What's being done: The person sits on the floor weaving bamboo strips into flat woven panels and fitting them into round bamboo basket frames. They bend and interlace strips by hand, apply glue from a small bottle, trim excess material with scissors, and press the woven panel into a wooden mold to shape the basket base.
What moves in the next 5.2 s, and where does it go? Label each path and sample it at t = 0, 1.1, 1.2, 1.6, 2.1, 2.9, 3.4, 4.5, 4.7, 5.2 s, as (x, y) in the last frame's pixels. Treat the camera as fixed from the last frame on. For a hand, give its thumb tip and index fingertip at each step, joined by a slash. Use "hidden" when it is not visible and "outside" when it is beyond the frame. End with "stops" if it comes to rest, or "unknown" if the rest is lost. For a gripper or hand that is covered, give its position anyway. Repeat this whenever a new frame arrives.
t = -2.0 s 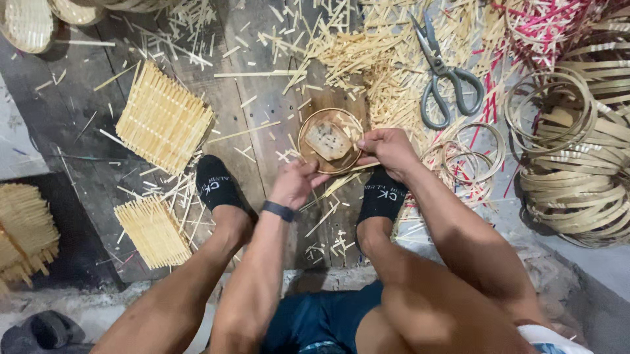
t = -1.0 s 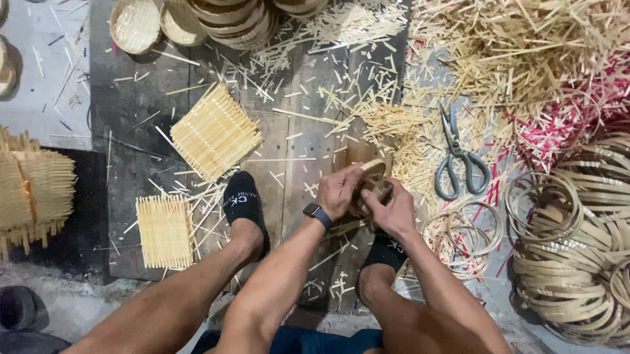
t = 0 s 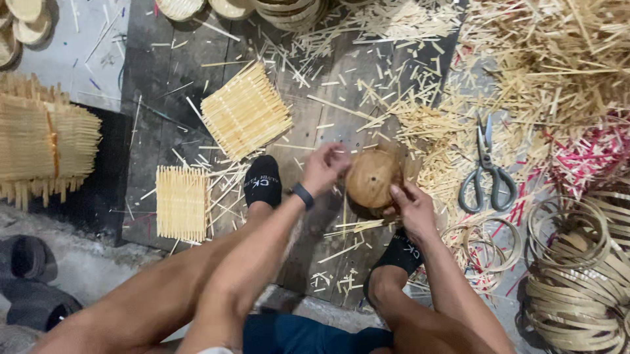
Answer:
woven bamboo panel: (246, 111) (371, 176) (372, 175) (363, 176) (359, 175) (358, 174) (343, 166) (379, 185) stops
thin bamboo ring: hidden hidden hidden hidden hidden hidden hidden (442, 278) (434, 287) (396, 169)
left hand: (347, 158)/(341, 142) (352, 186)/(342, 165) (342, 172)/(335, 158) (337, 173)/(333, 161) (338, 173)/(333, 160) (353, 207)/(345, 208) (339, 203)/(338, 203) (424, 200)/(442, 222) (420, 158)/(404, 219) (344, 126)/(368, 138)
right hand: (394, 190)/(390, 186) (397, 189)/(404, 188) (399, 188)/(407, 188) (392, 188)/(400, 189) (390, 187)/(398, 187) (389, 187)/(398, 186) (387, 186)/(397, 182) (457, 249)/(471, 238) (420, 247)/(427, 238) (492, 156)/(447, 165)

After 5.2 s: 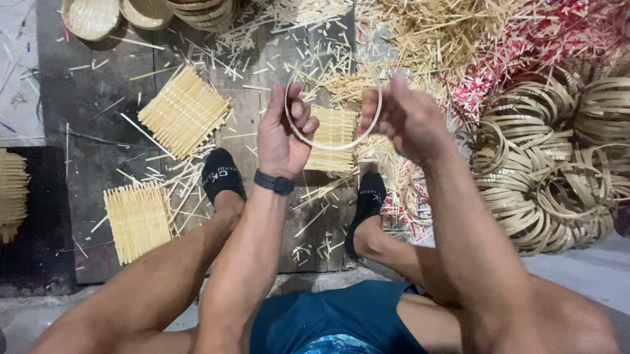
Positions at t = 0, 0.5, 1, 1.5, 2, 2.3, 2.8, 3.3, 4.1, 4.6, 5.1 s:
thin bamboo ring: (333, 110) (339, 150) (321, 141) (320, 140) (320, 141) (320, 140) (325, 141) (327, 140) (326, 142) stops
left hand: (280, 85)/(304, 92) (312, 107)/(306, 121) (295, 132)/(292, 129) (297, 135)/(291, 131) (299, 136)/(294, 134) (297, 138)/(290, 136) (329, 115)/(328, 112) (330, 109)/(323, 115) (331, 112)/(325, 117) (328, 132)/(317, 116) (322, 128)/(318, 108)
right hand: (397, 74)/(371, 96) (361, 107)/(366, 131) (347, 139)/(350, 136) (341, 140)/(346, 137) (342, 140)/(346, 140) (344, 143)/(347, 140) (317, 169)/(316, 183) (340, 155)/(337, 160) (337, 131)/(336, 137) (486, 152)/(492, 149) (408, 167)/(411, 170)

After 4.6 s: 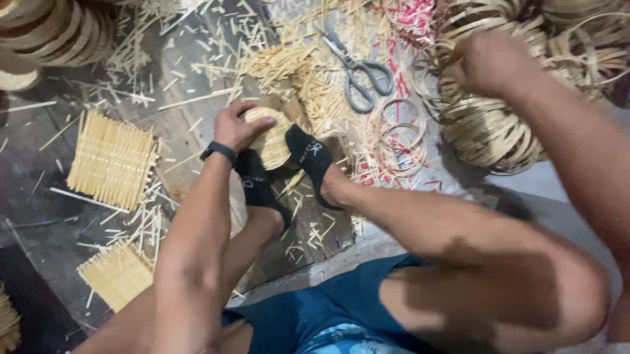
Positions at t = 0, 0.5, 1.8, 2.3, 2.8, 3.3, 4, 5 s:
thin bamboo ring: hidden (398, 122) (301, 135) (295, 137) (265, 133) (267, 138) (270, 139) (277, 137)
left hand: (273, 120)/(257, 105) (261, 123)/(247, 104) (245, 88)/(261, 113) (260, 103)/(254, 114) (237, 136)/(232, 130) (241, 138)/(236, 133) (241, 138)/(235, 132) (268, 94)/(266, 98)
right hand: (450, 78)/(456, 71) (376, 119)/(381, 121) (305, 114)/(299, 85) (311, 95)/(311, 115) (287, 111)/(287, 105) (289, 119)/(287, 111) (296, 124)/(297, 116) (281, 167)/(282, 179)

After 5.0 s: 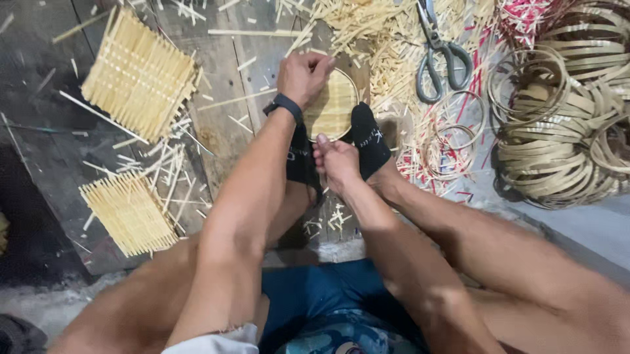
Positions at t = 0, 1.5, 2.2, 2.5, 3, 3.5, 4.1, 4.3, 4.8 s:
round wooden mold: hidden (324, 115) (330, 105) (333, 110) (335, 103) (339, 100) (336, 100) stops
woven bamboo panel: (329, 105) (320, 119) (324, 114) (328, 113) (330, 106) (332, 101) stops
thin bamboo ring: (326, 103) (321, 118) (325, 114) (330, 112) (331, 105) (333, 101) stops
grey metal scissors: (437, 49) (437, 49) (437, 49) (437, 49) (431, 47) (428, 100) (394, 91) (383, 86) (391, 86)
left hand: (337, 53)/(330, 56) (323, 129)/(280, 91) (354, 125)/(341, 98) (352, 131)/(333, 91) (339, 126)/(356, 93) (348, 122)/(328, 80) (353, 118)/(319, 83) (350, 118)/(327, 81) (333, 125)/(335, 81)
right hand: (318, 135)/(315, 148) (340, 121)/(348, 107) (358, 123)/(359, 117) (459, 125)/(461, 128) (422, 91)/(447, 66) (413, 117)/(434, 109) (404, 104)/(418, 91) (396, 101)/(411, 90) (402, 98)/(415, 88)

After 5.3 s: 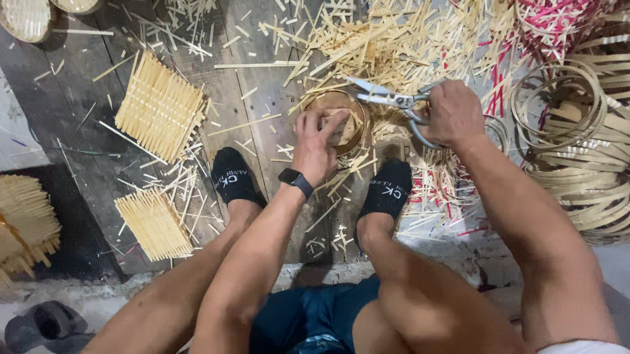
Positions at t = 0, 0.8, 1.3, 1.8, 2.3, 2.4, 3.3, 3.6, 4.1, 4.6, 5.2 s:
round wooden mold: (336, 120) (331, 123) (334, 127) (334, 128) (342, 144) (342, 144) (340, 137) (341, 135) (358, 153) (363, 161) (364, 162)
woven bamboo panel: (334, 120) (331, 123) (332, 127) (332, 128) (342, 141) (343, 140) (340, 137) (339, 134) (335, 138) (290, 135) hidden
thin bamboo ring: (334, 120) (331, 123) (332, 127) (332, 128) (342, 140) (343, 139) (340, 136) (339, 134) (335, 138) (290, 135) hidden
grey metal scissors: (404, 102) (397, 107) (396, 107) (420, 85) (447, 59) stops
left hand: (325, 149)/(348, 114) (344, 147)/(326, 103) (334, 148)/(327, 108) (333, 150)/(328, 111) (330, 115)/(328, 107) (334, 117)/(331, 110) (327, 155)/(329, 150) (323, 153)/(325, 138) (317, 118)/(322, 142) (253, 107)/(287, 111) outside
right hand: (410, 114)/(436, 99) (411, 117)/(430, 104) (406, 118)/(429, 103) (430, 108)/(449, 102) (365, 128)/(370, 122) (368, 125)/(370, 121) (367, 140)/(370, 143) (375, 129)/(373, 144) (349, 160)/(359, 149) (377, 168)/(368, 151) (374, 162)/(368, 153)

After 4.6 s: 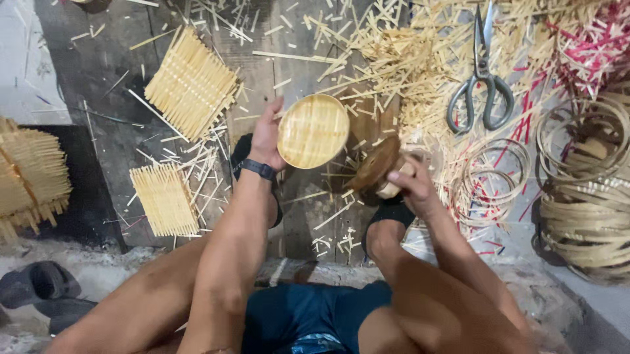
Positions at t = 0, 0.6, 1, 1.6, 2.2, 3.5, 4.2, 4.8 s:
round wooden mold: (380, 167) (380, 169) (357, 140) (357, 135) hidden hidden hidden hidden
woven bamboo panel: (191, 84) (191, 84) (191, 84) (198, 76) (340, 128) (350, 157) (356, 149) (346, 134)
left hand: (281, 98)/(314, 107) outside (349, 121)/(350, 123) (224, 113)/(204, 97) (344, 171)/(347, 161) (347, 156)/(358, 113) (350, 154)/(342, 109) (314, 141)/(311, 135)
right hand: (395, 176)/(387, 158) (392, 170)/(386, 161) (395, 134)/(370, 128) (390, 146)/(384, 154) (396, 146)/(384, 138) (373, 145)/(383, 124) (374, 137)/(381, 105) (383, 143)/(393, 133)

